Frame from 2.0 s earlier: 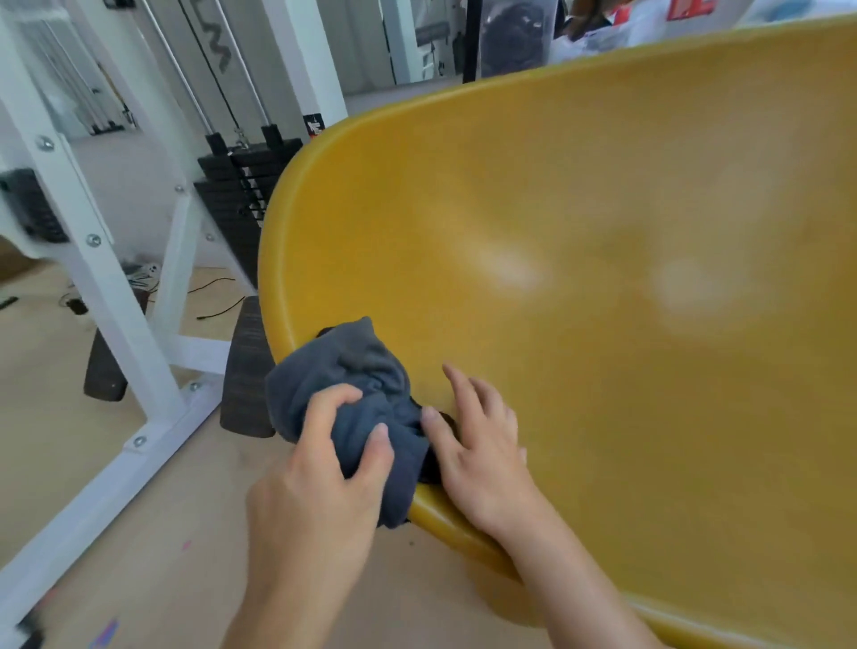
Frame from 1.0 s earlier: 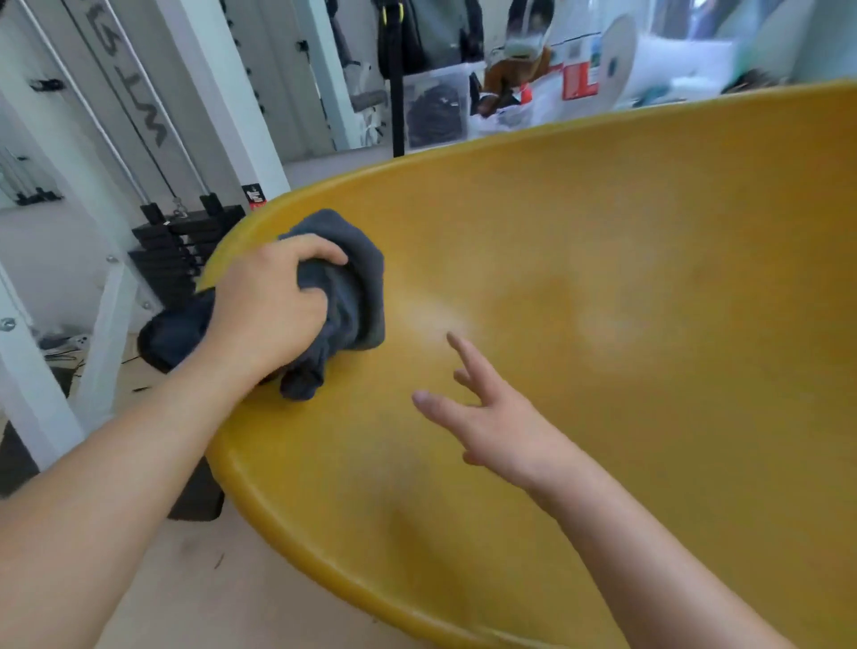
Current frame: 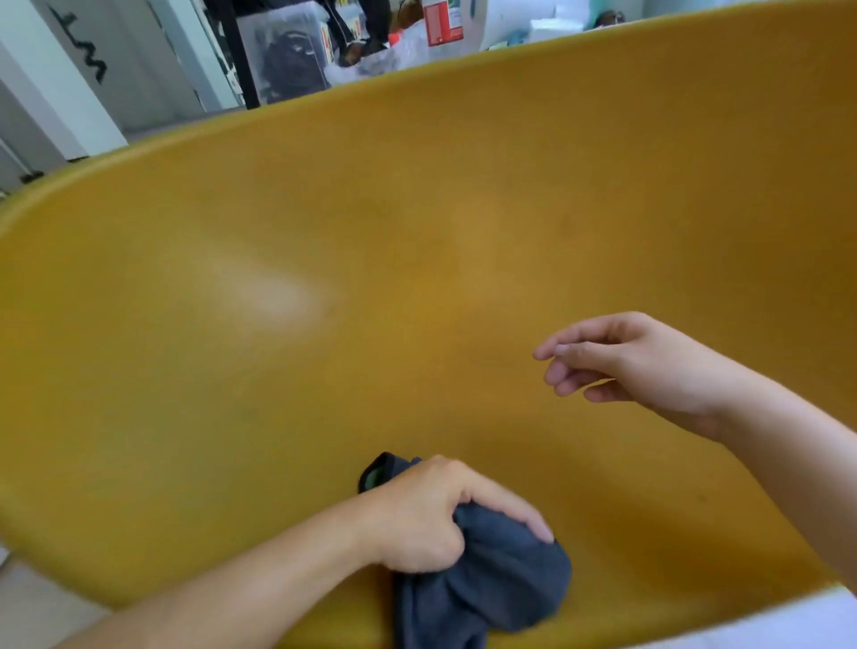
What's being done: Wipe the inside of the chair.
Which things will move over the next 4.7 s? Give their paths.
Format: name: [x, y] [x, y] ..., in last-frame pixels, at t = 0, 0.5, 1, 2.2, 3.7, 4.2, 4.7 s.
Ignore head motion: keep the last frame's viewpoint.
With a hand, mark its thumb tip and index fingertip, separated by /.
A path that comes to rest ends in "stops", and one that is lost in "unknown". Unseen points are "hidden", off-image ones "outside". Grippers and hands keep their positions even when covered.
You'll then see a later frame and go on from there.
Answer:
dark grey and green cloth: [475, 562] [615, 367] outside outside outside outside outside
left hand: [433, 521]/[552, 532] [573, 365]/[608, 286] outside outside outside outside outside
right hand: [552, 351]/[537, 365] [784, 342]/[736, 312] [695, 393]/[655, 396] outside [2, 635]/[13, 491] outside outside

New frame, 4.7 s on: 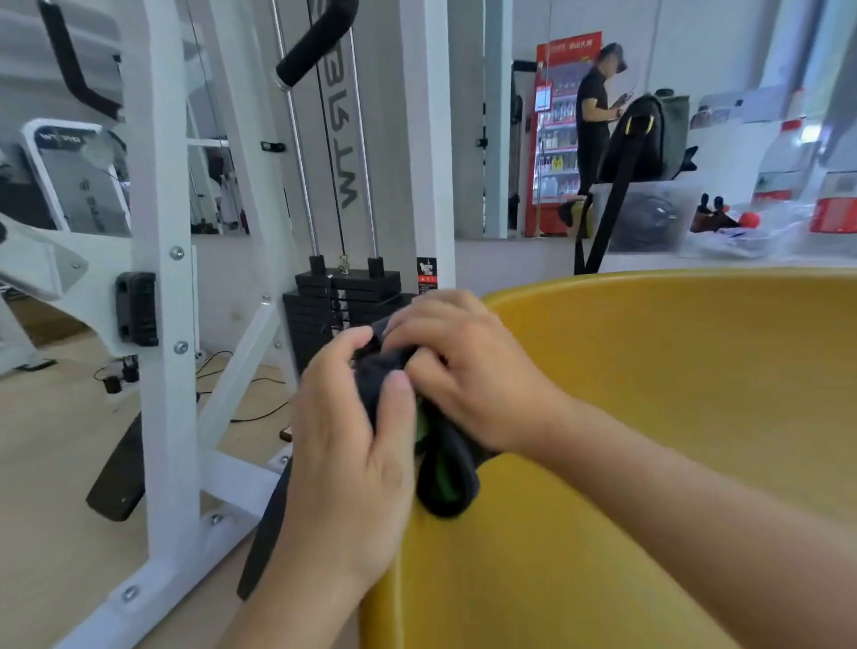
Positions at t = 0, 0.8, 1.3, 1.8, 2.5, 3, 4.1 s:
dark grey and green cloth: [422, 422] [631, 309] [635, 312] [677, 318] [832, 317] outside outside
left hand: [409, 372]/[378, 318] [473, 324]/[477, 271] [466, 336]/[468, 281] [551, 298]/[555, 252] [678, 297]/[667, 253] outside outside
right hand: [414, 349]/[375, 355] [621, 231]/[619, 268] [622, 241]/[619, 271] [653, 242]/[653, 262] [839, 234]/[832, 254] outside outside

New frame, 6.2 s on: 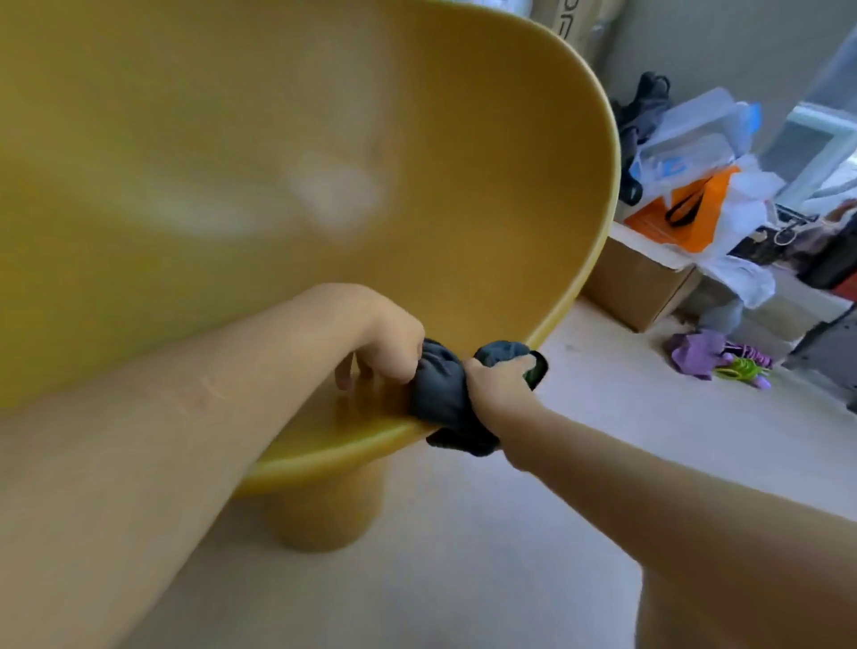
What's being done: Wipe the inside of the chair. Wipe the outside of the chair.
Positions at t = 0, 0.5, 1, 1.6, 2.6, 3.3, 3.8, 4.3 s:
dark grey and green cloth: [462, 395] [284, 536] [98, 519] [527, 531] [776, 299] [616, 266] [653, 225] [656, 216]
yellow plastic chair: [308, 234] [308, 234] [292, 229] [413, 265] [602, 255] [697, 249] [642, 225] [650, 236]
left hand: [395, 364]/[402, 376] [83, 332]/[132, 320] outside [303, 504]/[282, 367] outside [794, 148]/[781, 145] [730, 153]/[695, 151] [717, 166]/[696, 170]
right hand: [476, 351]/[524, 353] [277, 502]/[279, 428] [63, 589]/[85, 410] [495, 596]/[464, 483] [792, 256]/[768, 204] [636, 244]/[615, 244] [686, 185]/[667, 177] [685, 191]/[689, 176]

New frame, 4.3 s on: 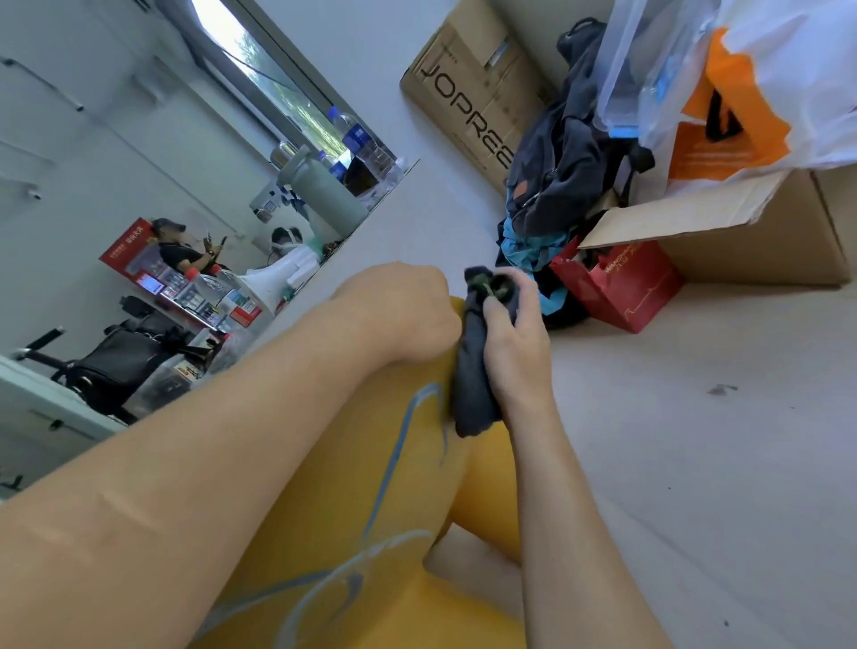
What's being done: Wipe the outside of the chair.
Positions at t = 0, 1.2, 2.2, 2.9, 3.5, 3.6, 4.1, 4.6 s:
dark grey and green cloth: [478, 351] [415, 353] [469, 446] [449, 455] [456, 488] [452, 485] [443, 485] [409, 404]
yellow plastic chair: [362, 495] [324, 539] [292, 555] [262, 593] [294, 561] [289, 556] [299, 549] [294, 541]
left hand: [437, 304]/[433, 316] [405, 295]/[412, 308] [384, 338]/[384, 300] [328, 349]/[346, 317] [322, 320]/[340, 335] [324, 316]/[345, 331] [313, 332]/[335, 280] [307, 326]/[331, 283]
right hand: [489, 297]/[483, 276] [435, 301]/[438, 259] [468, 387]/[463, 411] [463, 391]/[461, 383] [472, 437]/[449, 452] [469, 433]/[453, 434] [469, 437]/[466, 422] [429, 358]/[439, 324]

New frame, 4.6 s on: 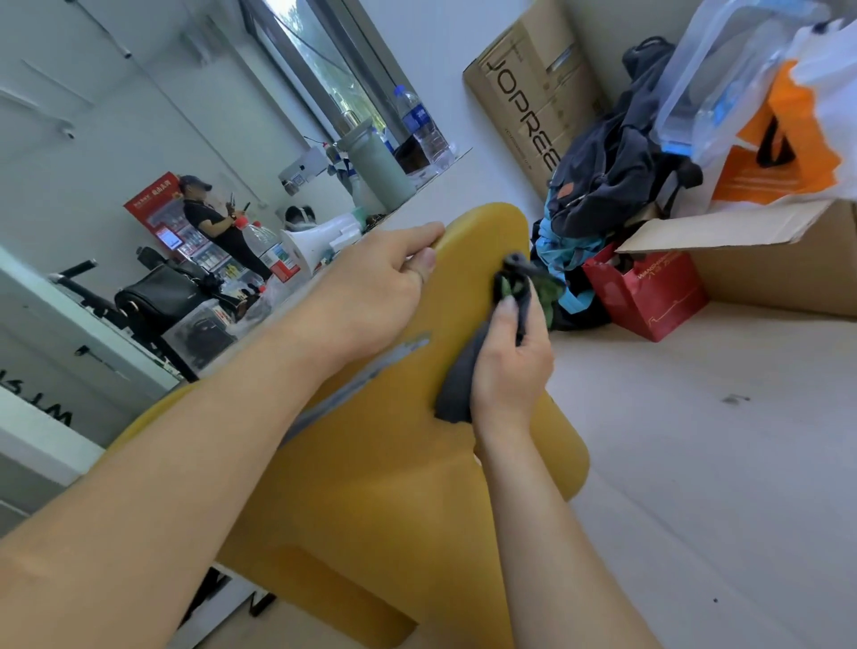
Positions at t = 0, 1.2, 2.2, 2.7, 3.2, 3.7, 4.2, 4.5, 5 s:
dark grey and green cloth: [482, 341] [440, 302] [362, 387] [478, 415] [488, 406] [423, 341] [314, 349] [404, 370] [337, 380]
yellow plastic chair: [368, 442] [344, 434] [285, 482] [311, 460] [322, 438] [319, 458] [262, 502] [271, 479] [247, 491]
left hand: [430, 246]/[446, 218] [427, 257]/[462, 250] [338, 307]/[317, 362] [348, 297]/[328, 356] [361, 287]/[339, 340] [295, 342]/[284, 409] [311, 323]/[303, 364] [302, 315]/[296, 371] [293, 308]/[278, 377]
right hand: [510, 301]/[517, 276] [435, 265]/[447, 234] [330, 396]/[348, 346] [516, 379]/[498, 382] [514, 368]/[505, 365] [423, 330]/[447, 291] [291, 343]/[297, 295] [418, 332]/[419, 315] [331, 374]/[353, 333]

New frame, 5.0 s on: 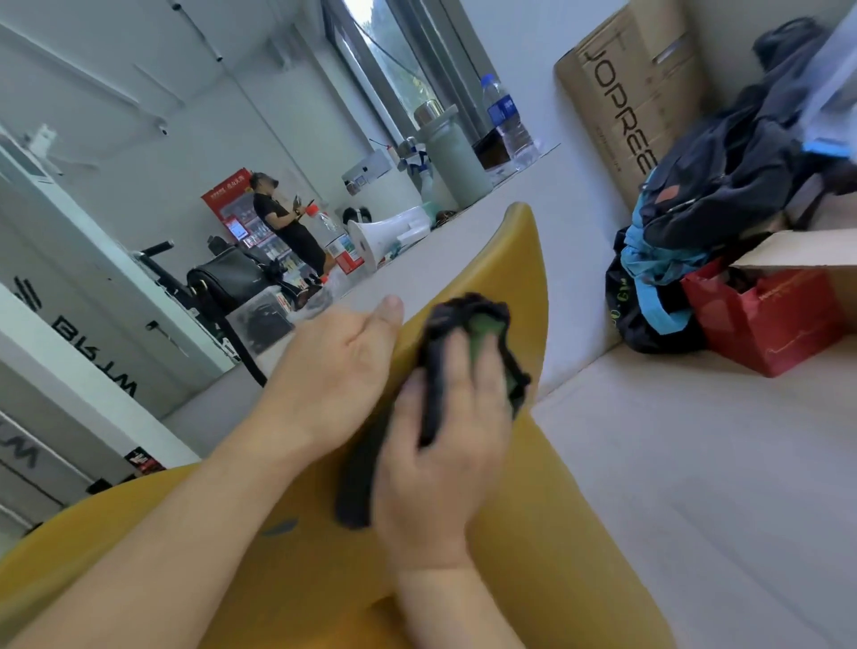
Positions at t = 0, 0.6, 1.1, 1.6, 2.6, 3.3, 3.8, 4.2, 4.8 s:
dark grey and green cloth: [435, 381] [589, 493] [660, 524] [692, 640] [767, 645] outside [589, 618] [548, 383] [543, 309]
yellow plastic chair: [335, 522] [310, 637] [310, 637] [310, 637] [310, 637] [310, 637] [310, 637] [310, 565] [334, 516]
left hand: [396, 285]/[369, 370] [437, 386]/[478, 357] [540, 517]/[545, 518] [568, 488]/[554, 480] [629, 546]/[645, 530] outside/[614, 503] [496, 461]/[492, 517] [404, 342]/[404, 310] [392, 338]/[418, 311]
right hand: [431, 373]/[457, 324] [563, 446]/[568, 462] [653, 397]/[705, 441] [614, 360]/[661, 292] [620, 479]/[611, 457] [626, 390]/[647, 418] [530, 571]/[488, 447] [564, 327]/[556, 344] [539, 253]/[583, 203]

